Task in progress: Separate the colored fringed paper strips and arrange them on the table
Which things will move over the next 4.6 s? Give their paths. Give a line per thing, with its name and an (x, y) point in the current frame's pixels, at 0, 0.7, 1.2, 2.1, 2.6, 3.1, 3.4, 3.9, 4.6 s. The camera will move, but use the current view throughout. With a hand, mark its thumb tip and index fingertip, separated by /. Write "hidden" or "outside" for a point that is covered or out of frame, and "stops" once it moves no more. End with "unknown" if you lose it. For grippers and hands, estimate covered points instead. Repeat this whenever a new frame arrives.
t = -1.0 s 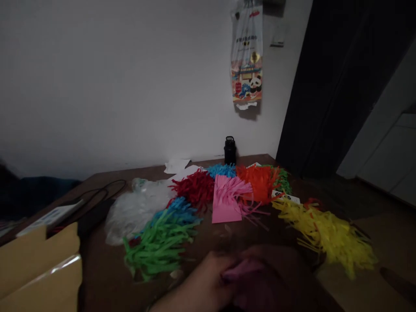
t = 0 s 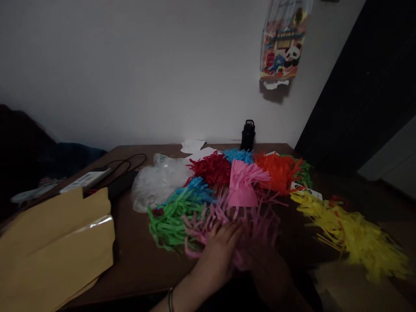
unfolded pink fringed paper sheets: (234, 230) (238, 240) (236, 243) (241, 240) (240, 242) (237, 241) (235, 243) (239, 245) (237, 248)
left hand: (227, 262)/(248, 229) (197, 235)/(220, 222) (208, 266)/(230, 248) (235, 271)/(242, 255) (232, 256)/(240, 255) (222, 233)/(225, 232) (221, 231)/(225, 226) (231, 245)/(235, 240) (228, 253)/(231, 253)
right hand: (252, 265)/(237, 257) (268, 229)/(255, 215) (264, 232)/(252, 223) (266, 250)/(260, 253) (255, 252)/(243, 250) (255, 231)/(250, 227) (247, 236)/(244, 236) (246, 243)/(244, 250) (245, 244)/(238, 243)

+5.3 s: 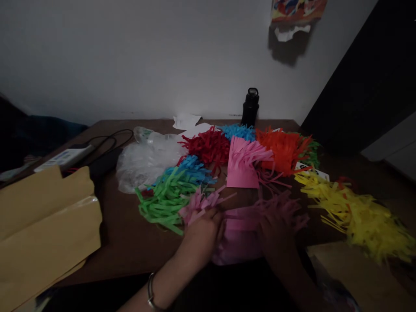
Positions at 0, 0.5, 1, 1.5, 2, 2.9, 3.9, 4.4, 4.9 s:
unfolded pink fringed paper sheets: (240, 231) (237, 231) (239, 232) (242, 233) (237, 232) (241, 232) (246, 224) (245, 212) (244, 212)
pink fringed paper tassel: hidden hidden hidden hidden hidden hidden hidden (385, 195) (266, 302)
right hand: (262, 221)/(257, 227) (252, 220)/(249, 225) (244, 229)/(240, 233) (261, 220)/(260, 225) (239, 228)/(240, 235) (258, 221)/(256, 225) (256, 207)/(252, 213) outside (297, 295)/(276, 271)

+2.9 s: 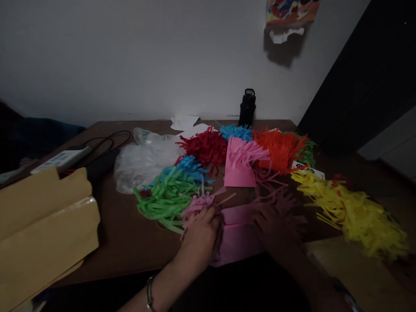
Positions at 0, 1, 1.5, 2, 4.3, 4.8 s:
unfolded pink fringed paper sheets: (238, 231) (243, 223) (242, 211) stops
pink fringed paper tassel: hidden hidden (375, 191) (261, 295) hidden hidden
left hand: (221, 225)/(223, 224) (239, 241)/(249, 235) (234, 226)/(241, 208) (249, 254)/(259, 257) (153, 183)/(153, 178) (145, 233)/(154, 229)
right hand: (255, 219)/(254, 223) (252, 206)/(249, 212) (414, 193)/(408, 181) (289, 286)/(270, 265) unknown

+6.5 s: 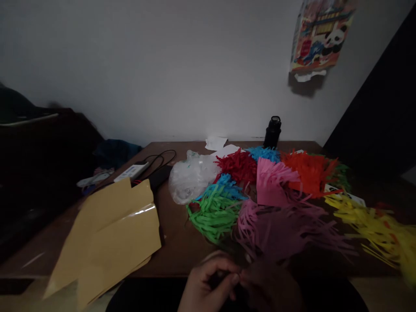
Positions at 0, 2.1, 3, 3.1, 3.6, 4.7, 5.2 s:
unfolded pink fringed paper sheets: (283, 230) (283, 230) (282, 228) (282, 229) (282, 234) (272, 239) (274, 240)
left hand: (238, 274)/(241, 277) (218, 265)/(223, 266) (263, 246)/(276, 247) (262, 251)/(277, 249) (283, 271)/(289, 260) (255, 231)/(259, 226) (256, 226)/(258, 214)
right hand: (250, 285)/(243, 281) (248, 284)/(241, 276) (296, 253)/(289, 246) (297, 252)/(289, 250) (301, 262)/(284, 252) (288, 229)/(282, 233) (285, 264)/(281, 267)

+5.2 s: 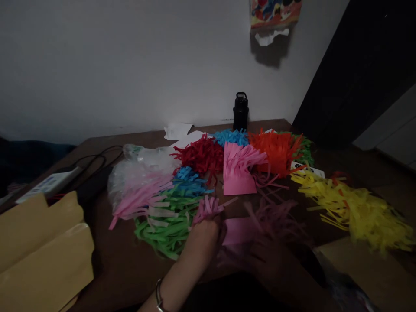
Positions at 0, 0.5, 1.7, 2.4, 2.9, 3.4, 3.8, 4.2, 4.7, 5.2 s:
unfolded pink fringed paper sheets: (239, 234) (238, 233) (237, 247) (240, 245) (236, 248) (239, 246) (241, 244) (237, 245) stops
left hand: (221, 223)/(224, 208) (221, 224)/(225, 214) (228, 248)/(231, 247) (220, 229)/(222, 226) (230, 239)/(232, 238) (223, 242)/(226, 243) (224, 235)/(228, 229) (231, 236)/(233, 238) (235, 234)/(235, 234) (234, 233)/(235, 233)
right hand: (248, 261)/(245, 264) (256, 240)/(244, 240) (249, 248)/(242, 244) (257, 221)/(253, 222) (240, 235)/(237, 237) (258, 231)/(254, 234) (254, 218)/(257, 224) (241, 233)/(240, 239) (239, 229)/(240, 235) (237, 230)/(240, 235)

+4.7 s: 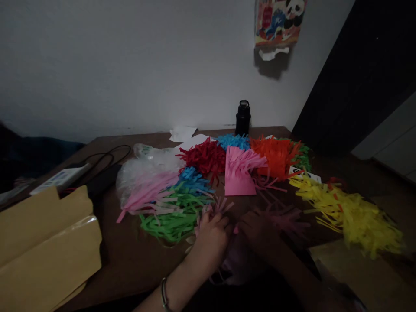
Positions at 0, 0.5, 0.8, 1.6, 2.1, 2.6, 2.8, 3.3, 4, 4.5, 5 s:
unfolded pink fringed paper sheets: (237, 243) (237, 243) (237, 243) (238, 244) (237, 244) (241, 242) (242, 242) (243, 244) (251, 230) (257, 238) (252, 245)
single pink fringed paper sheet: hidden hidden hidden hidden hidden hidden hidden hidden hidden (299, 198) (321, 203)
left hand: (234, 232)/(235, 232) (234, 230)/(234, 231) (232, 228)/(232, 235) (235, 232)/(233, 235) (232, 238)/(236, 238) (229, 240)/(230, 236) (228, 237)/(230, 237) (237, 235)/(238, 242) (233, 252)/(246, 232) (237, 242)/(248, 228) (258, 235)/(261, 242)
right hand: (238, 227)/(240, 232) (237, 228)/(239, 233) (238, 232)/(240, 236) (237, 229)/(240, 233) (248, 238)/(242, 239) (257, 235)/(253, 241) (258, 233)/(254, 238) (249, 233)/(245, 238) (280, 195)/(277, 195) (313, 199)/(312, 199) (322, 202)/(315, 194)

